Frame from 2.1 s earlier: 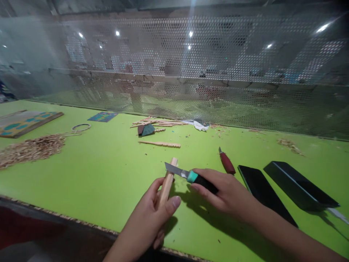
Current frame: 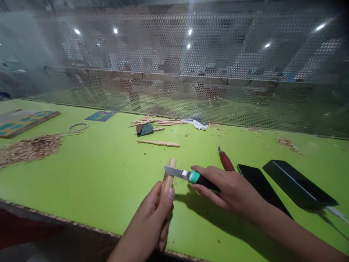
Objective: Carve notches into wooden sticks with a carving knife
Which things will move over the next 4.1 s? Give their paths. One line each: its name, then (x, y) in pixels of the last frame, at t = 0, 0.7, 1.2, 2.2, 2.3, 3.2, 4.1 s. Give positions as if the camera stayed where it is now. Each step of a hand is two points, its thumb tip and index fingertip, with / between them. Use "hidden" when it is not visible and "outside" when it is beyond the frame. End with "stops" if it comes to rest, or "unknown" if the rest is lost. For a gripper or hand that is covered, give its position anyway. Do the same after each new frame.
thick wooden stick: (166, 194) (167, 195) (164, 200) (167, 198) (167, 198) (168, 197) (166, 204)
black and teal utility knife: (197, 178) (191, 199) (190, 195) (213, 154) (209, 159) (207, 162) (195, 195)
left hand: (175, 187)/(176, 194) (190, 201)/(182, 195) (183, 190)/(180, 197) (183, 190)/(177, 203) (183, 189)/(177, 203) (179, 187)/(179, 186) (188, 197)/(183, 186)
right hand: (197, 183)/(191, 169) (191, 211)/(182, 190) (189, 205)/(184, 183) (210, 157)/(209, 149) (207, 164)/(204, 155) (203, 168)/(201, 159) (189, 207)/(196, 199)

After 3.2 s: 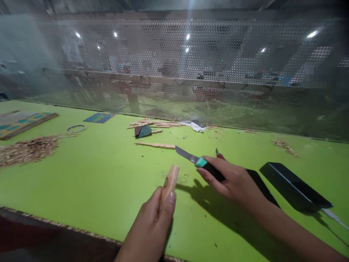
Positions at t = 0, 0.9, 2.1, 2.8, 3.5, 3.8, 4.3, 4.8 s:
thick wooden stick: (165, 200) (163, 208) (161, 206) (161, 206) (160, 204) (161, 204) (162, 204) (162, 213)
black and teal utility knife: (204, 164) (192, 198) (201, 176) (194, 184) (195, 186) (193, 190) (206, 165) (207, 168)
left hand: (176, 190)/(176, 189) (185, 201)/(180, 190) (182, 200)/(174, 209) (180, 199)/(176, 206) (179, 197)/(175, 208) (178, 197)/(176, 208) (180, 197)/(175, 208) (180, 187)/(179, 208)
right hand: (200, 170)/(198, 162) (186, 210)/(193, 203) (195, 181)/(195, 179) (194, 189)/(194, 184) (189, 192)/(193, 191) (188, 197)/(193, 194) (198, 170)/(199, 169) (199, 172)/(200, 173)

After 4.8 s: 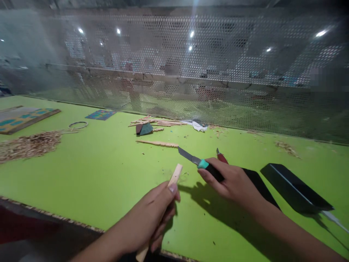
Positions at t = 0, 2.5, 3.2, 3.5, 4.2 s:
thick wooden stick: (161, 210) (176, 176) stops
black and teal utility knife: (207, 167) hidden (208, 159) (214, 155) (202, 166)
left hand: (179, 185)/(178, 205) (199, 170)/(195, 171) (195, 165)/(190, 175) (197, 168)/(188, 176) (200, 170)/(192, 172)

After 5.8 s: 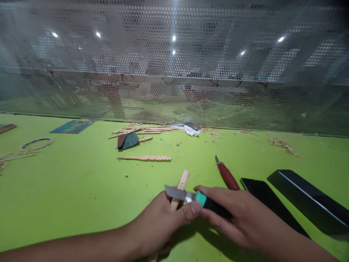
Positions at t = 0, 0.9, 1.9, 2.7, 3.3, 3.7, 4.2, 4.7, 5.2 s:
thick wooden stick: (172, 210) (173, 208) (171, 209) (171, 207) (168, 216) (169, 215) (170, 212) (171, 209) (169, 214)
black and teal utility knife: (204, 201) hidden (201, 207) (219, 170) (207, 189) (202, 202) (202, 204) (203, 201) (209, 182)
left hand: (202, 207)/(194, 207) (199, 193)/(194, 203) (208, 214)/(196, 198) (193, 190)/(187, 204) (199, 201)/(189, 200) (208, 211)/(190, 203) (202, 201)/(193, 202) (197, 194)/(190, 202) (191, 188)/(189, 192)

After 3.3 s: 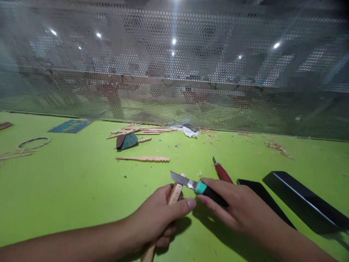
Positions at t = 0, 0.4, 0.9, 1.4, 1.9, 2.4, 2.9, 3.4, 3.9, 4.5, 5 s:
thick wooden stick: (166, 215) (166, 214) (168, 212) (168, 209) (167, 214) (165, 216) (165, 215) (167, 214) (168, 210) (166, 216) (166, 220)
black and teal utility knife: (204, 190) (200, 202) (199, 204) (200, 201) (206, 182) (204, 195) (200, 202) (198, 205) (198, 199) (212, 174) (208, 181)
left hand: (196, 201)/(186, 200) (205, 210)/(188, 203) (199, 201)/(191, 202) (194, 194)/(188, 202) (189, 188)/(187, 193) (198, 197)/(186, 203) (203, 204)/(187, 206) (196, 199)/(186, 205) (195, 192)/(188, 203) (193, 192)/(184, 208) (193, 203)/(195, 201)
right hand: (201, 196)/(201, 195) (198, 212)/(194, 207) (195, 213)/(193, 207) (195, 209)/(201, 215) (202, 188)/(204, 192) (198, 201)/(200, 205) (197, 210)/(194, 204) (194, 212)/(195, 211) (193, 208)/(198, 212) (207, 178)/(209, 174) (208, 185)/(206, 184)

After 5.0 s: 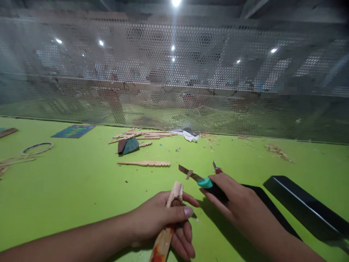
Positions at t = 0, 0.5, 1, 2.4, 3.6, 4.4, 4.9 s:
thick wooden stick: (167, 226) (166, 228) (168, 227) (166, 228) (161, 228) (159, 229) (162, 226)
black and teal utility knife: (209, 186) (205, 189) (201, 195) (205, 191) (209, 181) (208, 177) (220, 190)
left hand: (194, 208)/(197, 207) (193, 211)/(199, 216) (194, 208)/(196, 218) (193, 204)/(195, 211) (183, 187)/(189, 208) (185, 187)/(185, 215) (184, 188)/(179, 221)
right hand: (209, 190)/(207, 189) (205, 196)/(204, 195) (202, 203)/(198, 199) (204, 198)/(202, 195) (207, 188)/(204, 180) (204, 177)/(197, 178) (209, 188)/(202, 188)

